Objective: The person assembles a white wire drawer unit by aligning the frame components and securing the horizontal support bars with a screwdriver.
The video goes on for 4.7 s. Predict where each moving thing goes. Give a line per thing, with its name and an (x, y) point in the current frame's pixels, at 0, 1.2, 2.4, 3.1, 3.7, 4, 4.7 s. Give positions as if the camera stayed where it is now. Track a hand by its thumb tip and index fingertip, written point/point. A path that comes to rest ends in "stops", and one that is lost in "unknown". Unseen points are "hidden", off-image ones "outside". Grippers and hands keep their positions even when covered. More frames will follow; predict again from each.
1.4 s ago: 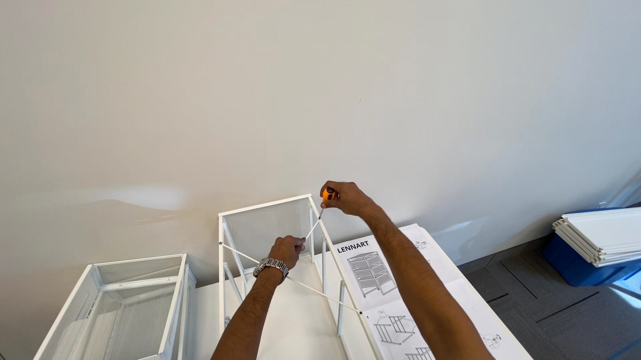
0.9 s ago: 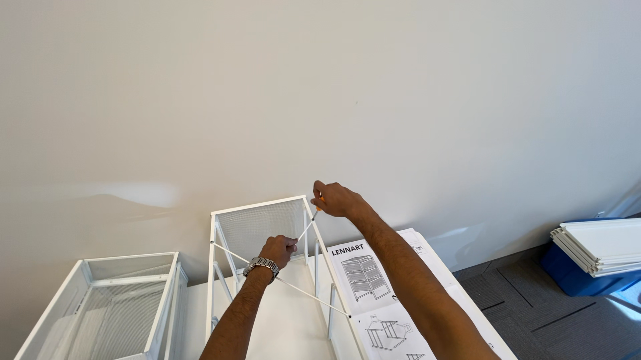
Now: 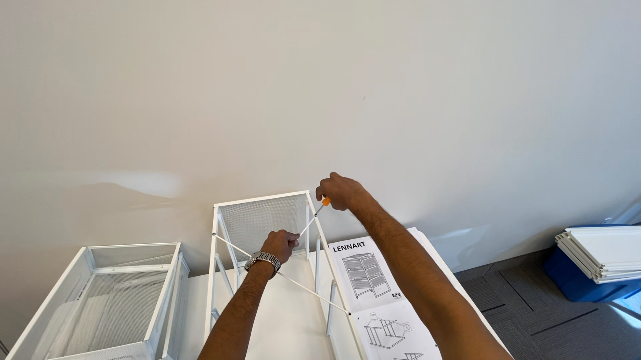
right hand: (330, 204)/(323, 201) (323, 197)/(319, 191) (315, 187)/(319, 185) (322, 195)/(330, 192) (328, 203)/(323, 198) (325, 203)/(320, 199) (319, 199)/(328, 194)

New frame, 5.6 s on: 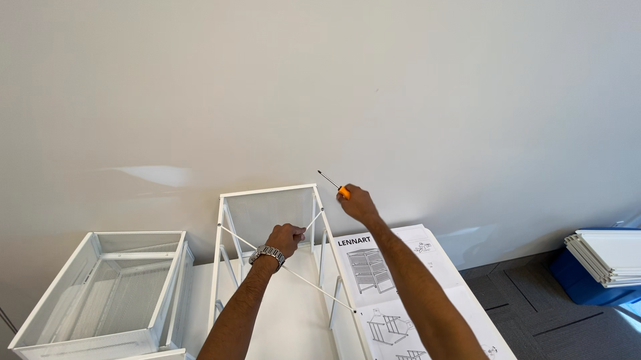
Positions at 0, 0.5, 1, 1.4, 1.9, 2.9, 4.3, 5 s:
orange-handled screwdriver: (340, 189) (330, 204) (323, 205) (326, 205) (332, 204) (333, 201) (376, 355) outside
right hand: (337, 197)/(342, 194) (317, 212)/(325, 210) (318, 210)/(320, 207) (318, 209)/(322, 208) (318, 214)/(321, 210) (321, 206)/(320, 205) (367, 353)/(370, 355) outside

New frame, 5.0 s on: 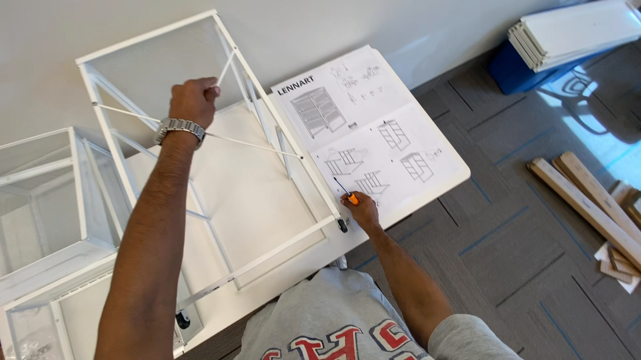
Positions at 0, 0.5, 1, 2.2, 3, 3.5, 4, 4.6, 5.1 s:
orange-handled screwdriver: (350, 195) (356, 209) (359, 210) (328, 130) (165, 93) (90, 75) (75, 65) (53, 62) (38, 59)
left hand: (219, 90)/(217, 80) (208, 85)/(216, 83) (196, 100)/(194, 90) (110, 180)/(97, 171) (128, 146)/(123, 140) (123, 160)/(121, 152) (123, 159)/(120, 149) stops
right hand: (341, 201)/(342, 197) (348, 213)/(350, 211) (351, 216)/(351, 212) (335, 136)/(327, 119) (170, 101)/(171, 83) (71, 65)/(97, 67) (51, 58)/(87, 64) (35, 57)/(68, 61) (21, 66)/(31, 47)

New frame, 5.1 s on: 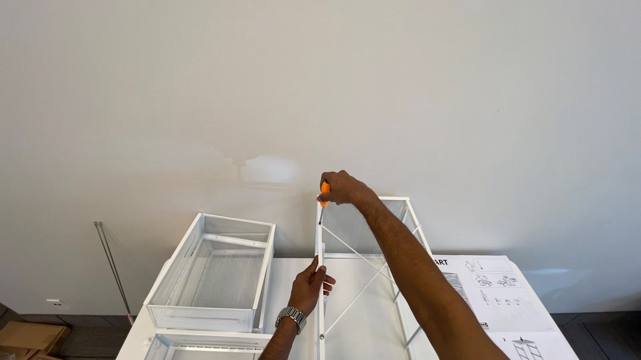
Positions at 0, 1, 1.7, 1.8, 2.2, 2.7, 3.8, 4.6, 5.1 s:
right hand: (317, 198)/(324, 190) (327, 191)/(327, 196) (322, 186)/(315, 185) (322, 190)/(316, 182) (322, 195)/(328, 181) (335, 194)/(335, 183) (330, 189)/(323, 179) (328, 189)/(327, 179) (324, 183)/(326, 187)

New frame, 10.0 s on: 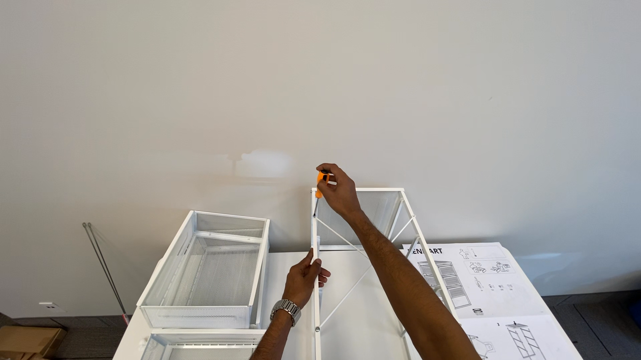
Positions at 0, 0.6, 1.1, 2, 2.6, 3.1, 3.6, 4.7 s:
right hand: (322, 183)/(318, 172) (323, 183)/(319, 171) (318, 183)/(318, 169) (320, 183)/(318, 176) (320, 181)/(315, 168) (310, 179)/(313, 171) (316, 178)/(317, 168) (310, 178)/(311, 172)

